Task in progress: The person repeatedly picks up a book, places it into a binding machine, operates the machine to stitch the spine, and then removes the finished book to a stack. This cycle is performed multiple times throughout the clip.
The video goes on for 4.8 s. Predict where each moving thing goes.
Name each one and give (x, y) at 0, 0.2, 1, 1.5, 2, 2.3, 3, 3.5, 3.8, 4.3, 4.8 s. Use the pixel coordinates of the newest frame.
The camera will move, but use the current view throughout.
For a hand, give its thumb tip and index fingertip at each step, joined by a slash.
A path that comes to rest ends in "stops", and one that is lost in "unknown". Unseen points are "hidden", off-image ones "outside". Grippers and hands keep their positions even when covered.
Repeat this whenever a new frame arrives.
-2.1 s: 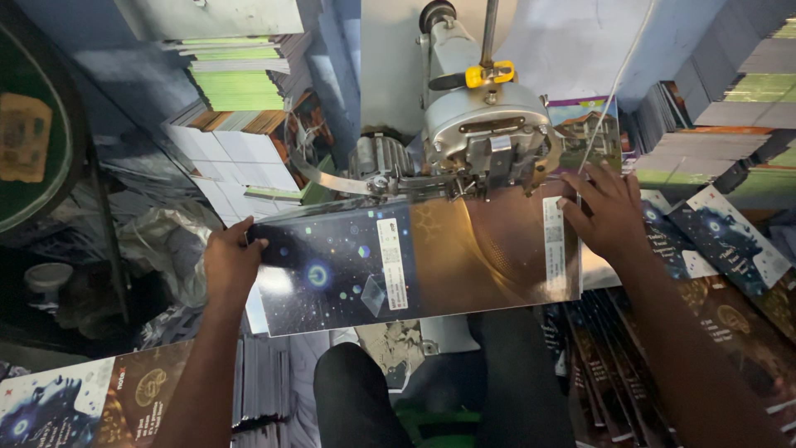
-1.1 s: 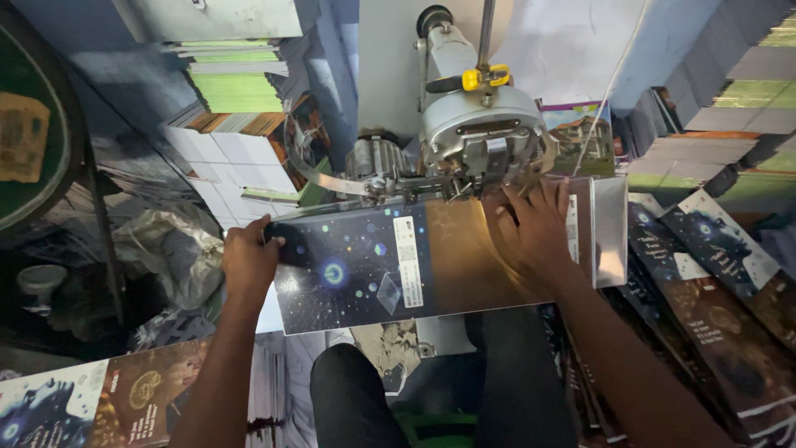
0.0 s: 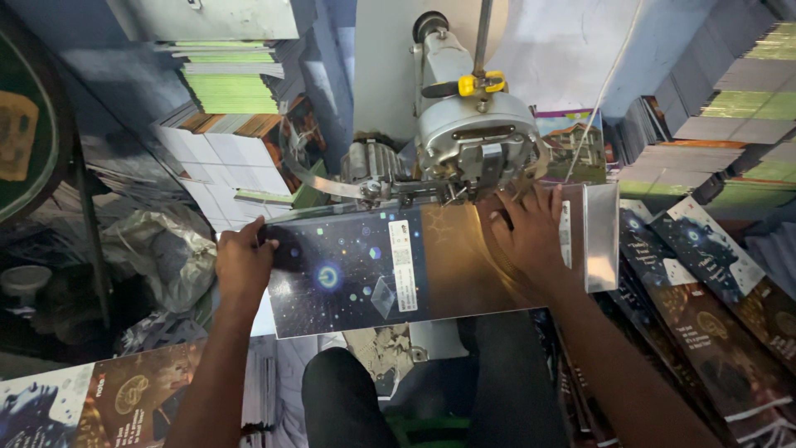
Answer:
long blue and brown book: (425, 264) (427, 263) (441, 260) (450, 259) (452, 257) (475, 255) (499, 249) (505, 251) (507, 251) (507, 250) (528, 244)
left hand: (274, 244)/(258, 218) (276, 243)/(260, 217) (290, 241)/(275, 214) (300, 240)/(285, 214) (303, 239)/(287, 213) (322, 239)/(298, 216) (344, 241)/(347, 230) (353, 242)/(355, 229) (351, 243)/(355, 231) (352, 240)/(355, 229) (374, 236)/(377, 226)
right hand: (494, 219)/(501, 192) (496, 219)/(501, 191) (510, 218)/(508, 187) (521, 216)/(521, 198) (518, 212)/(520, 198) (478, 220)/(485, 207) (501, 214)/(512, 197) (509, 216)/(523, 195) (511, 214)/(522, 196) (510, 215)/(524, 191) (488, 218)/(491, 192)

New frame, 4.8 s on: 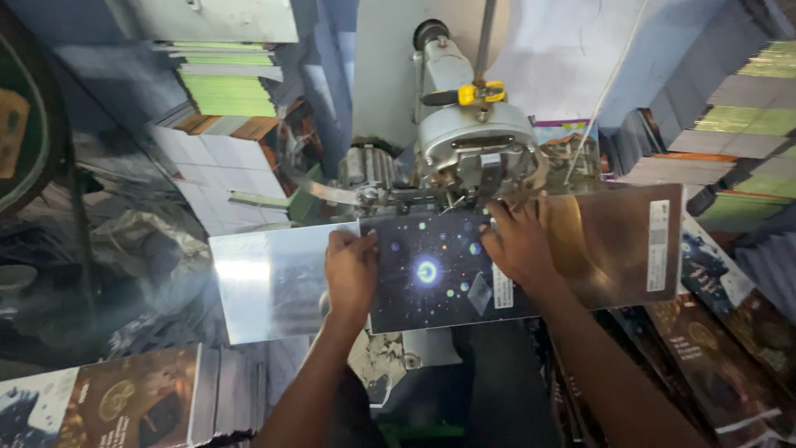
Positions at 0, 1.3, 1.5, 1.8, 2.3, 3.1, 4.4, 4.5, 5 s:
long blue and brown book: (525, 258) (555, 258) (558, 257) (558, 257) (578, 253) (600, 252) (608, 255) (611, 258) (660, 262)
left hand: (371, 247)/(374, 237) (404, 254)/(410, 237) (405, 257)/(411, 237) (405, 255)/(414, 235) (426, 257)/(433, 231) (436, 270)/(449, 235) (442, 280)/(451, 239) (446, 283)/(452, 239) (449, 287)/(454, 240)
right hand: (485, 231)/(488, 205) (505, 234)/(515, 212) (506, 233)/(513, 205) (504, 233)/(512, 201) (486, 231)/(493, 202) (508, 228)/(519, 203) (602, 239)/(579, 192) (604, 234)/(580, 194) (646, 235)/(647, 214)

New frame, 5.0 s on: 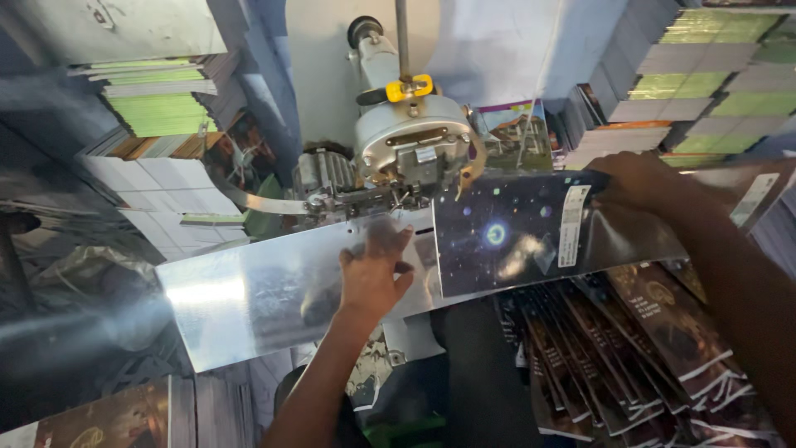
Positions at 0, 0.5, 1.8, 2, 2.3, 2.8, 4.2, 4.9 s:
long blue and brown book: (602, 224) (658, 249) (697, 249) (646, 274) (663, 267) (636, 263) (636, 263) hidden
long blue and brown book: (37, 443) (37, 443) (37, 443) (37, 443) (37, 443) (37, 443) (37, 443) outside
left hand: (409, 276)/(408, 229) (412, 276)/(410, 228) (413, 278)/(410, 227) (414, 279)/(410, 227) (413, 281)/(411, 229) (407, 272)/(403, 228) (130, 432)/(121, 418) (156, 437)/outside
right hand: (589, 200)/(588, 179) (679, 231)/(677, 207) (681, 260)/(677, 232) (635, 271)/(637, 246) (607, 239)/(612, 212) (510, 246)/(505, 217) (252, 281)/(225, 251) (248, 281)/(221, 251)

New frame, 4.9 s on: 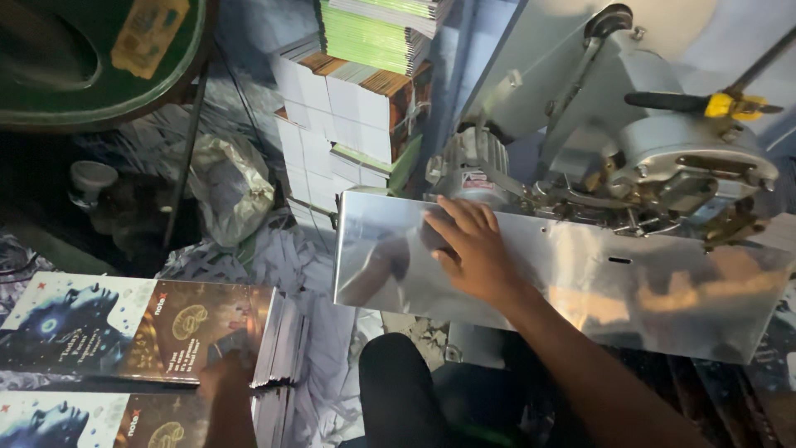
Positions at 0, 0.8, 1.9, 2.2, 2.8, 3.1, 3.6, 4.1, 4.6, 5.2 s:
long blue and brown book: (137, 330) (135, 329) (187, 337) (197, 340) (224, 327) (223, 328) (248, 325) (250, 325) (275, 327) (296, 320)
left hand: (247, 346)/(229, 364) (228, 344)/(225, 342) (268, 359)/(269, 342) (289, 367)/(287, 344) (257, 334)/(260, 337) (279, 273)/(286, 235) (294, 272)/(291, 258) (302, 271)/(299, 249) (265, 251)/(257, 254) (155, 241)/(150, 264)
right hand: (437, 254)/(429, 215) (435, 254)/(427, 213) (276, 334)/(275, 317) (295, 325)/(298, 306) (323, 299)/(322, 278) (327, 307)/(324, 286) (346, 304)/(361, 254) (356, 294)/(352, 280) (435, 270)/(429, 254) (501, 263)/(474, 244)

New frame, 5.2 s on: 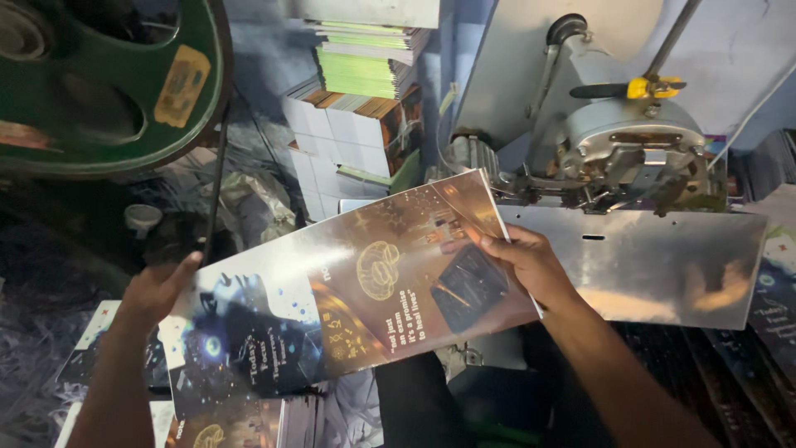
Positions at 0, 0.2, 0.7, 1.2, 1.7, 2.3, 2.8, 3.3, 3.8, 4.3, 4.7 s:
long blue and brown book: (313, 309) (313, 315) (325, 315) (334, 296) (322, 273) (279, 266) (265, 283) (242, 275) (247, 283) (246, 288) (211, 306)
left hand: (193, 257)/(190, 279) (187, 265)/(197, 298) (282, 260)/(281, 281) (221, 241)/(218, 276) (136, 273)/(166, 278) (83, 352)/(51, 337) (0, 357)/outside outside outside outside outside
right hand: (484, 241)/(462, 229) (485, 243)/(463, 233) (486, 245)/(463, 234) (516, 232)/(497, 222) (507, 226)/(487, 217) (482, 227)/(468, 221) (462, 234)/(445, 233) (518, 197)/(440, 221) (456, 248)/(452, 247) (458, 256)/(449, 248) (454, 285)/(436, 270)

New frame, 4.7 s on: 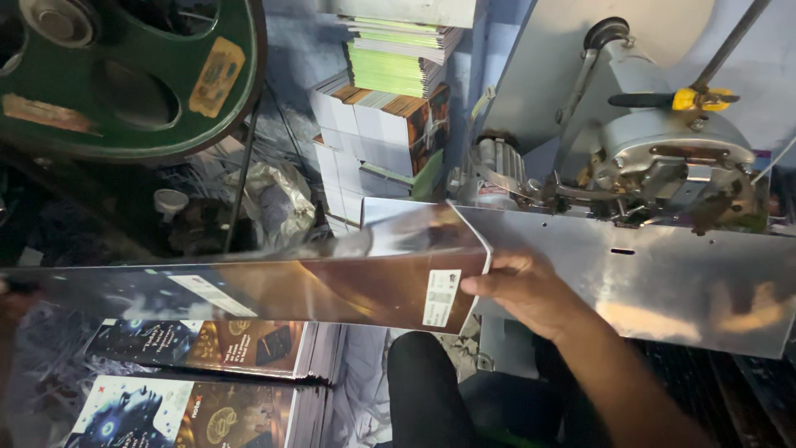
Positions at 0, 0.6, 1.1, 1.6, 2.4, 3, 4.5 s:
long blue and brown book: (236, 289) (260, 225) (323, 236) (352, 248) (418, 261) (457, 265) (477, 270)
left hand: (41, 291)/(30, 277) (79, 182)/(68, 158) (176, 191)/(169, 170) (227, 200)/(228, 198) (296, 214)/(291, 185) (327, 216)/(328, 189) (341, 221)/(341, 193)
right hand: (473, 284)/(456, 268) (466, 248)/(454, 239) (486, 232)/(478, 223) (505, 251)/(506, 259) (582, 261)/(585, 267) (630, 264)/(641, 266) (648, 272)/(668, 229)

